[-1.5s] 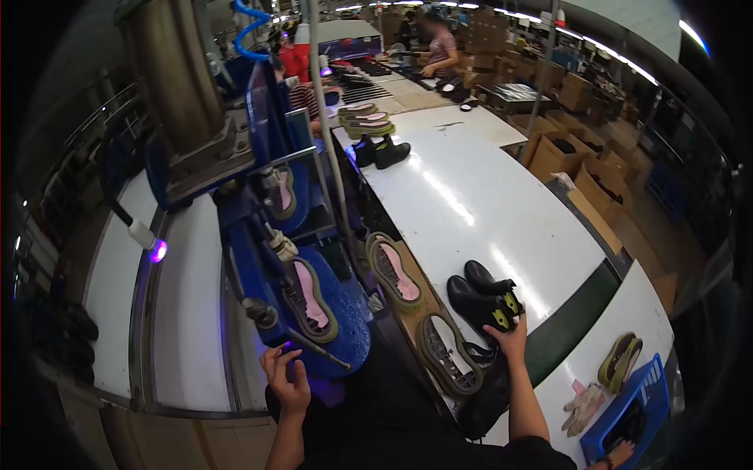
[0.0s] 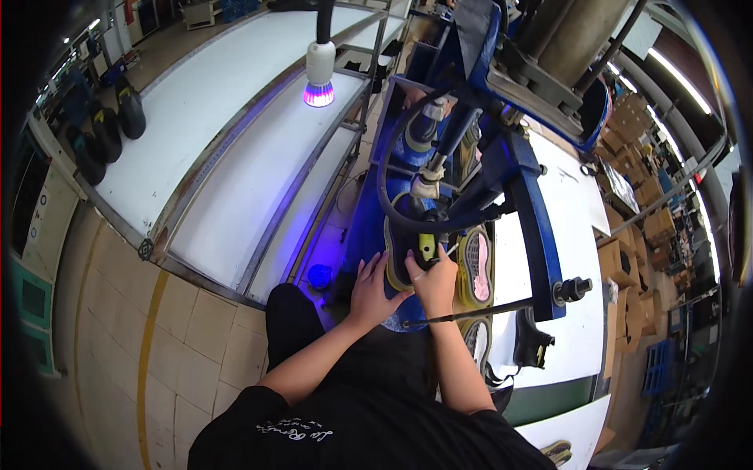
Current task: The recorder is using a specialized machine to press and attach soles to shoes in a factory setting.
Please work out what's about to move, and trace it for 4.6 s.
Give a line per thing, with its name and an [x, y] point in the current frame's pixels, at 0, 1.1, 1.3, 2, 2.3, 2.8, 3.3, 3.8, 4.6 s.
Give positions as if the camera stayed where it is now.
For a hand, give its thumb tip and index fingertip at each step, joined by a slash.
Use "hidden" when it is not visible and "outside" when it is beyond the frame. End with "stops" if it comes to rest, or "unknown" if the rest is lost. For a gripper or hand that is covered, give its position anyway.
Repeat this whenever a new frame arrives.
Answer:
black ankle boot with yellow-green tab: [421, 239] [399, 239] [394, 236] [407, 227] [406, 226] [403, 224] [399, 228] [381, 231] [376, 228]
olive and pink shoe sole: [400, 253] [388, 253] [384, 248] [406, 240] [408, 236] [408, 231] [405, 233] [383, 242] [375, 246]
blue rotating press platform with clamp arm: [404, 276] [404, 276] [404, 276] [404, 276] [404, 276] [404, 276] [404, 276] [407, 261] [404, 252]
thin silver marking pen: [421, 275] [395, 279] [392, 286] [428, 260] [428, 262] [426, 258] [426, 262] [485, 337] [449, 271]
left hand: [411, 292]/[386, 253] [402, 198]/[409, 185] [400, 189]/[405, 176] [409, 195]/[409, 183] [401, 193]/[400, 181] [384, 178]/[382, 167] [379, 181]/[376, 172] [361, 179]/[356, 172] [324, 207]/[317, 205]
right hand: [411, 253]/[424, 246] [392, 274]/[416, 257] [393, 270]/[416, 255] [393, 269]/[413, 263] [395, 270]/[414, 263] [394, 267]/[414, 257] [403, 272]/[420, 251] [482, 338]/[481, 334] [450, 280]/[449, 270]

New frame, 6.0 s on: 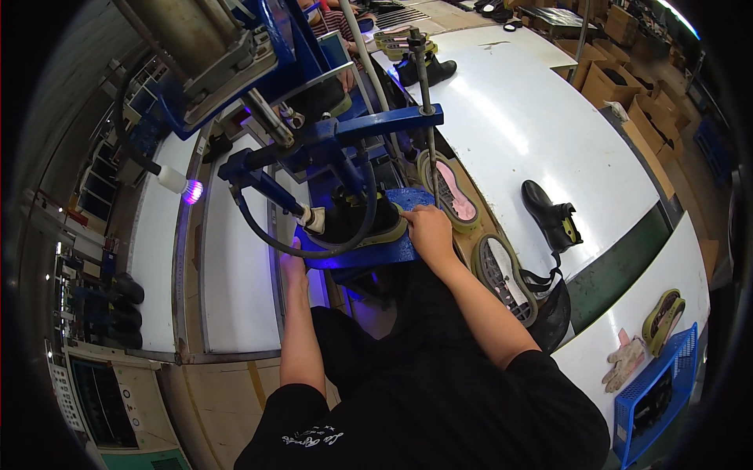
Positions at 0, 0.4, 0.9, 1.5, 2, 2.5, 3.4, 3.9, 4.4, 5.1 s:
black ankle boot with yellow-green tab: [356, 219] [359, 213] [355, 216] [371, 238] [355, 221] [363, 221] [359, 218] [357, 221] [357, 225] [360, 227]
olive and pink shoe sole: [362, 235] [366, 231] [363, 230] [374, 250] [356, 235] [366, 238] stops
blue rotating press platform with clamp arm: [362, 235] [364, 235] [360, 240] [371, 249] [364, 236] [368, 236] [360, 235] [358, 240] [364, 243] [366, 244]
thin silver marking pen: [402, 211] [402, 205] hidden hidden [415, 234] [419, 234] [412, 193] [397, 189] [376, 208] [385, 245]
left hand: [297, 237]/[300, 243] [302, 263]/[312, 271] [351, 299]/[363, 301] [428, 271]/[447, 273] [446, 252]/[456, 249] [294, 221]/[311, 228] [315, 276]/[326, 281] [347, 296]/[359, 297] [407, 282]/[420, 279] [414, 283]/[423, 278]
right hand: [410, 219]/[406, 215] [403, 210]/[403, 211] [387, 218]/[384, 215] [410, 234]/[399, 230] [429, 239]/[418, 233] [434, 241]/[420, 233] [421, 201]/[413, 194] [408, 193]/[398, 188] [387, 207]/[375, 203] [397, 253]/[385, 245]

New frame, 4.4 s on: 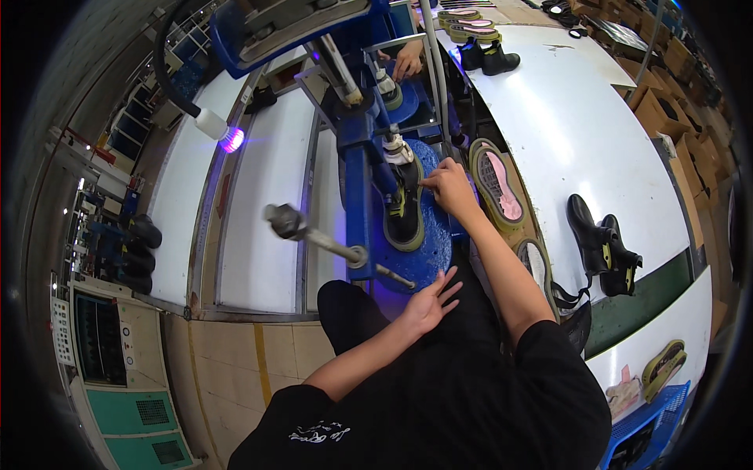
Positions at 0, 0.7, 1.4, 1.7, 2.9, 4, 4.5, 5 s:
black ankle boot with yellow-green tab: [401, 202] [402, 205] [408, 205] [401, 198] [367, 193] [281, 174] [276, 216] [154, 207]
blue rotating press platform with clamp arm: [408, 223] [409, 224] [405, 231] [391, 238] stops
thin silver marking pen: [421, 188] [425, 228] [445, 246] [470, 243] [421, 209] [466, 300] [339, 300] hidden
left hand: [438, 270]/[451, 269] [444, 272]/[453, 268] [449, 267]/[458, 264] [450, 258]/[466, 259] [350, 188]/[341, 187] [287, 178]/[302, 161] [248, 223]/[261, 202] [183, 258]/[166, 250]
right hand: [433, 189]/[421, 183] [436, 238]/[425, 228] [452, 256]/[442, 230] [475, 242]/[471, 231] [402, 209]/[395, 201] [452, 280]/[457, 226] [301, 292]/[301, 244] [151, 212]/[158, 192]

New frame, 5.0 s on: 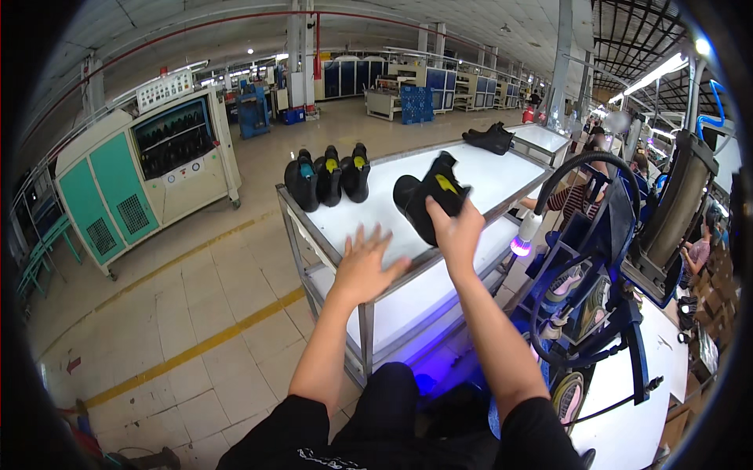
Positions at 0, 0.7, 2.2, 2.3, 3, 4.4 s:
black ankle boot with yellow-green tab: [431, 197] [379, 170] [469, 211] stops
black ankle boot with yellow-green tab: hidden hidden outside outside [571, 433] [528, 372]
left hand: [407, 254]/[388, 224] [411, 277]/[395, 261] [476, 384]/[477, 379] [477, 390]/[478, 384] [513, 417]/[512, 369] [512, 416]/[510, 369]
right hand: [432, 200]/[446, 195] [372, 174]/[387, 168] outside outside [591, 444]/[591, 444] [523, 386]/[539, 380]

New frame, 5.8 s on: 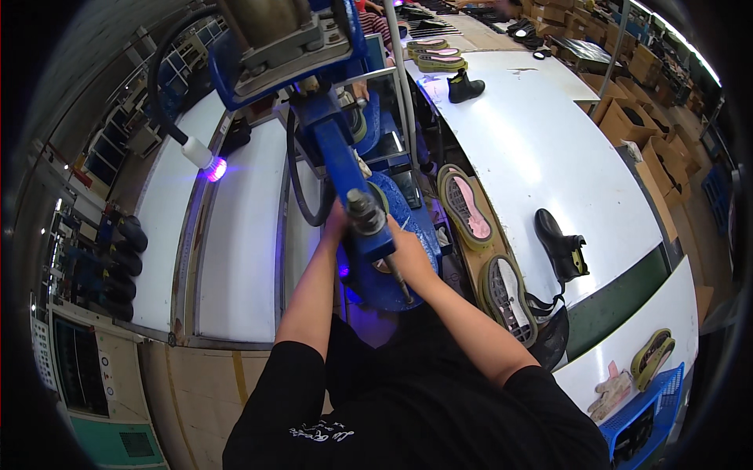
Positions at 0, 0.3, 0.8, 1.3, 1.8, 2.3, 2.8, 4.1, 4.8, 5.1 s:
black ankle boot with yellow-green tab: [372, 215] [379, 222] [385, 217] [389, 209] [392, 208] [386, 215] [382, 215] [392, 222] [394, 223] [374, 226]
olive and pink shoe sole: [376, 223] [374, 234] [390, 220] [394, 212] [396, 213] [391, 219] [388, 214] [399, 223] [390, 235] [370, 237]
thin silver marking pen: hidden [390, 256] [411, 225] [413, 225] [416, 225] [413, 225] [411, 225] hidden [414, 277] [401, 281]
left hand: [353, 194]/[352, 190] [362, 194]/[361, 188] [363, 189]/[373, 179] [354, 194]/[363, 191] [368, 195]/[373, 194] [355, 188]/[376, 198] [347, 192]/[366, 202] [364, 198]/[370, 184] [360, 199]/[369, 189] [347, 200]/[359, 190]
right hand: [375, 252]/[391, 222] [381, 247]/[399, 221] [382, 251]/[403, 219] [382, 251]/[405, 221] [388, 252]/[409, 222] [384, 251]/[404, 219] [382, 253]/[402, 218] [390, 269]/[409, 233] [400, 270]/[412, 232] [398, 271]/[405, 232]

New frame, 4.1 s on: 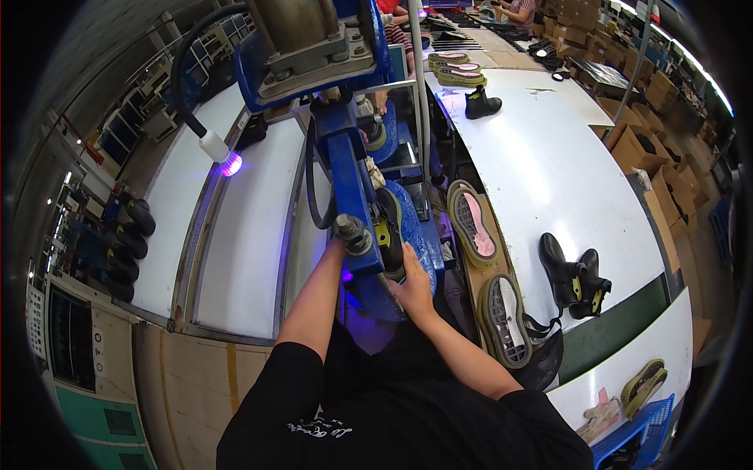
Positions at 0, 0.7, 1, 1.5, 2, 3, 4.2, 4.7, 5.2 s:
black ankle boot with yellow-green tab: [387, 231] [389, 232] [369, 234] [380, 240] [380, 234] [387, 220] [385, 242] [377, 236] [378, 234]
olive and pink shoe sole: [394, 233] [385, 244] [365, 245] [376, 249] [379, 246] [392, 223] [386, 256] [377, 251] [377, 248]
thin silver marking pen: hidden [408, 287] [394, 291] [395, 280] [395, 268] [409, 231] [504, 296] [426, 274] [420, 262]
left hand: [360, 205]/[368, 191] [357, 206]/[366, 196] [343, 206]/[355, 197] [356, 202]/[358, 196] [359, 206]/[357, 200] [354, 203]/[355, 205] [342, 199]/[336, 195] [325, 215]/[319, 215] [323, 208]/[323, 217]
right hand: [383, 279]/[404, 243] [394, 280]/[407, 243] [391, 281]/[400, 242] [386, 276]/[399, 238] [377, 259]/[396, 223] [380, 255]/[400, 225] [508, 282]/[498, 265] [428, 278]/[427, 263] [426, 264]/[424, 255]

